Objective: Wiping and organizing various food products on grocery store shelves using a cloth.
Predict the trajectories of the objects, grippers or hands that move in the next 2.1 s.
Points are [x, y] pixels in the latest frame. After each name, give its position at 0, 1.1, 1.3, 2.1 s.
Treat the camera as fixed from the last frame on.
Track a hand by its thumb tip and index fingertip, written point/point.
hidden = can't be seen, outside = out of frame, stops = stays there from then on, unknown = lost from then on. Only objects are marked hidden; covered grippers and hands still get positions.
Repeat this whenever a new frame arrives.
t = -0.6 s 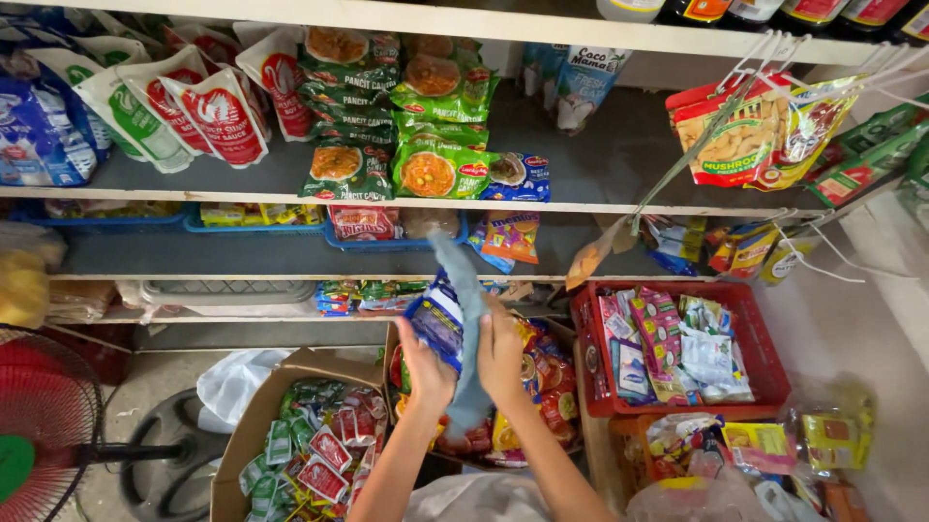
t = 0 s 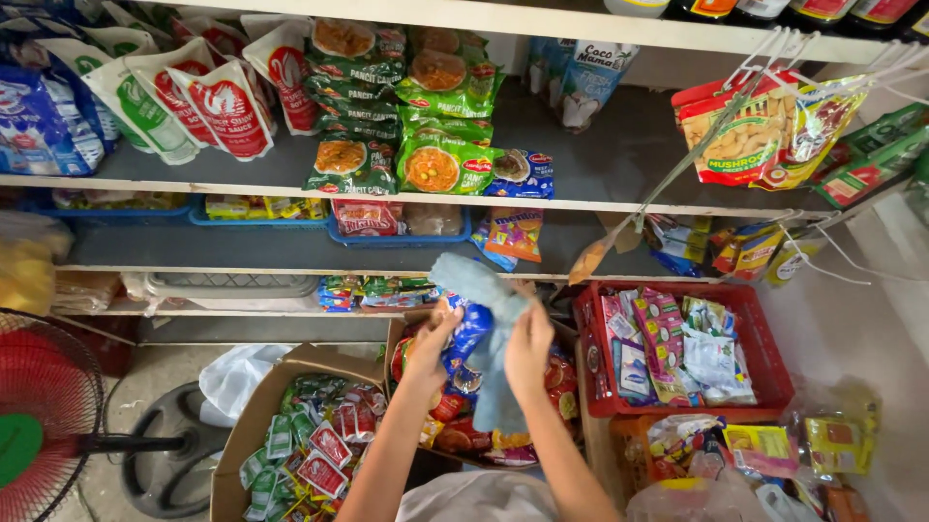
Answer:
blue instant noodle packet: [464, 334] [472, 320] [466, 302] [539, 164]
light blue cloth: [496, 334] [496, 356] [514, 337] [538, 261]
left hand: [454, 311]/[458, 312] [450, 305]/[457, 295] [429, 290]/[422, 286] [518, 188]/[510, 168]
right hand: [520, 308]/[507, 290] [525, 271]/[520, 266] [535, 280]/[529, 271] [562, 191]/[570, 192]

